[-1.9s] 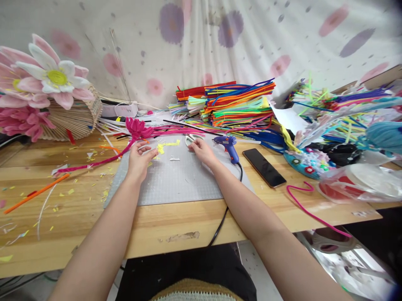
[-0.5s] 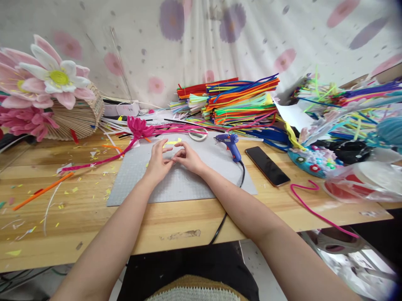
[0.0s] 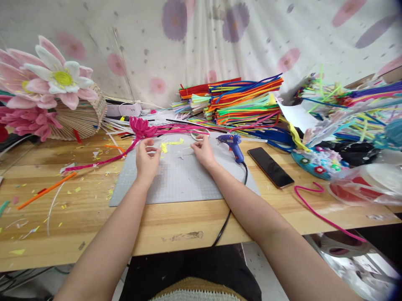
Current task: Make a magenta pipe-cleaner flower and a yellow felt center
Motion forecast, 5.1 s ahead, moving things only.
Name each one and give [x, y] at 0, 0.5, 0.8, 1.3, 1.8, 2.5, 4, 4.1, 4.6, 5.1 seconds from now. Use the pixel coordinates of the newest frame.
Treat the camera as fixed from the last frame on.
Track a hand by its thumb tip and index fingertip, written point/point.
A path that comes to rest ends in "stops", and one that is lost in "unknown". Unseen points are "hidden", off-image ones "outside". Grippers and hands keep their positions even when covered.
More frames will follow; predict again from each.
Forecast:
small yellow felt strip: [151, 165] [151, 165] [151, 165] [151, 165] [151, 165] hidden [174, 155] [172, 156] [173, 162] [174, 162]
left hand: [162, 150]/[154, 140] [140, 144]/[139, 142] [132, 143]/[136, 147] [155, 165]/[149, 162] [152, 160]/[150, 161] [156, 164]/[151, 163] [158, 151]/[154, 148] [165, 154]/[159, 148] [172, 163]/[171, 152] [177, 163]/[172, 155]
right hand: [191, 146]/[195, 139] [198, 148]/[198, 142] [200, 148]/[198, 143] [203, 144]/[202, 142] [188, 145]/[186, 143] [163, 150]/[156, 146] [176, 154]/[174, 148] [176, 154]/[174, 148] [176, 159]/[174, 155] [175, 161]/[172, 156]

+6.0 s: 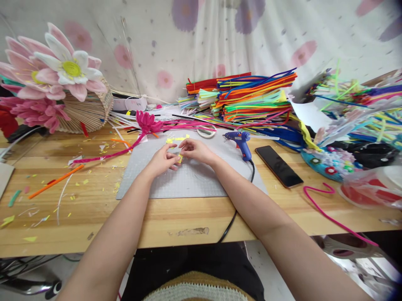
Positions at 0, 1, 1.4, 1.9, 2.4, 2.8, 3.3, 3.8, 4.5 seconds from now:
small yellow felt strip: [180, 158] [178, 157] [162, 145] [160, 147] [171, 158] [170, 156] [170, 150] stops
left hand: [182, 159]/[178, 146] [180, 155]/[175, 148] [162, 147]/[153, 143] [161, 148]/[152, 144] [172, 158]/[167, 150] [173, 157]/[169, 150] [172, 153]/[169, 147] stops
right hand: [181, 154]/[180, 149] [179, 153]/[178, 144] [180, 141]/[181, 136] [172, 141]/[170, 132] [172, 157]/[168, 146] [172, 158]/[169, 147] [173, 154]/[170, 143] stops

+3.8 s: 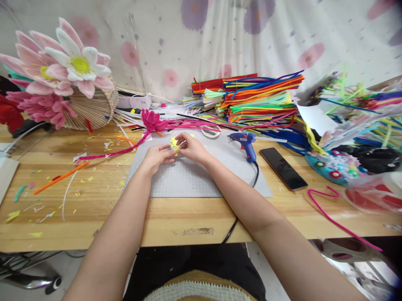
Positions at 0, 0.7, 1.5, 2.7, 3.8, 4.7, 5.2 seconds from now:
small yellow felt strip: [175, 147] [175, 147] [166, 144] [168, 143] [176, 144] stops
left hand: [176, 153]/[173, 146] [176, 153]/[174, 147] [166, 146]/[157, 141] [167, 144]/[158, 141] [177, 145]/[171, 143] stops
right hand: [178, 151]/[176, 141] [177, 150]/[177, 142] [181, 143]/[180, 136] [177, 145]/[179, 134] [178, 146]/[187, 141] stops

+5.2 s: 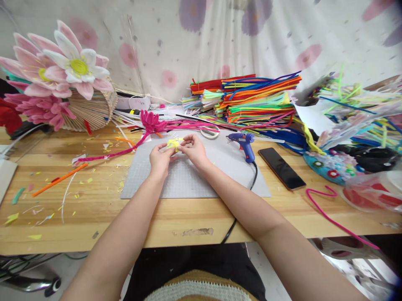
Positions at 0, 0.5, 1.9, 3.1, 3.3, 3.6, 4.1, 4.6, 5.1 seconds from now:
white-handled scissors: [209, 132] [209, 132] [209, 132] [209, 132] [209, 132] [209, 132] [208, 132] [207, 132] [214, 113]
small yellow felt strip: [173, 145] [174, 144] [173, 144] [174, 143] [173, 143] [165, 142] [164, 141] [169, 144] [168, 144]
left hand: [175, 147]/[168, 144] [177, 147]/[169, 143] [177, 147]/[168, 142] [178, 146]/[169, 141] [177, 147]/[169, 143] [165, 143]/[156, 141] [164, 143]/[154, 142] [169, 146]/[159, 144] [170, 146]/[158, 143]
right hand: [177, 147]/[185, 140] [177, 148]/[185, 141] [178, 148]/[183, 145] [178, 148]/[184, 145] [177, 149]/[182, 146] [184, 143]/[187, 139] [200, 135]/[201, 132] [207, 133]/[208, 130] [222, 119]/[218, 116]

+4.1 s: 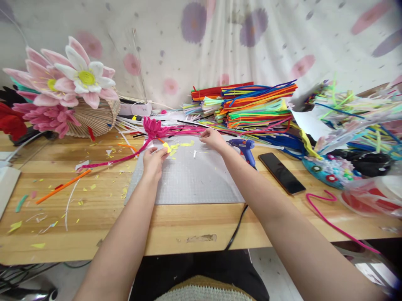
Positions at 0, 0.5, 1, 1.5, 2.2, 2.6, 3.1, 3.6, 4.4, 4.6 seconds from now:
white-handled scissors: [209, 138] [208, 138] [215, 119] [235, 115] [179, 150] [179, 155] [182, 151] [198, 150] [192, 149] [187, 149]
small yellow felt strip: [166, 147] [172, 150] [171, 150] [171, 149] [153, 144] [153, 151] [159, 149] [166, 148] [165, 147] [161, 147]
left hand: [167, 149]/[157, 148] [172, 152]/[162, 150] [172, 152]/[161, 149] [172, 151]/[160, 149] [154, 144]/[159, 147] [155, 149]/[160, 153] [163, 151]/[167, 156] [167, 150]/[153, 149] [168, 149]/[153, 146] [163, 149]/[149, 146]
right hand: [202, 140]/[202, 137] [209, 139]/[209, 136] [222, 125]/[219, 123] [229, 113]/[239, 111] [180, 154]/[185, 147] [182, 161]/[186, 152] [186, 157]/[187, 148] [198, 158]/[204, 156] [193, 157]/[198, 155] [188, 156]/[193, 155]

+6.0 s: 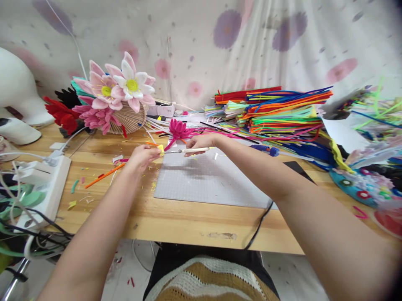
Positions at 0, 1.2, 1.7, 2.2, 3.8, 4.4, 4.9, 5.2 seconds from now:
white-handled scissors: [185, 151] [219, 147] [233, 152] [233, 152] [230, 142] [235, 140] stops
small yellow felt strip: [161, 150] [171, 152] [185, 153] [182, 155] [182, 155] hidden hidden hidden
left hand: [164, 152]/[150, 148] [174, 155]/[162, 151] [186, 155]/[179, 147] [188, 154]/[181, 141] unknown
right hand: [184, 158]/[190, 157] [212, 149]/[218, 150] [226, 152]/[228, 152] [224, 153]/[226, 153] [229, 144]/[230, 141] [218, 145]/[206, 139] [204, 145]/[200, 137] [189, 150]/[190, 141]

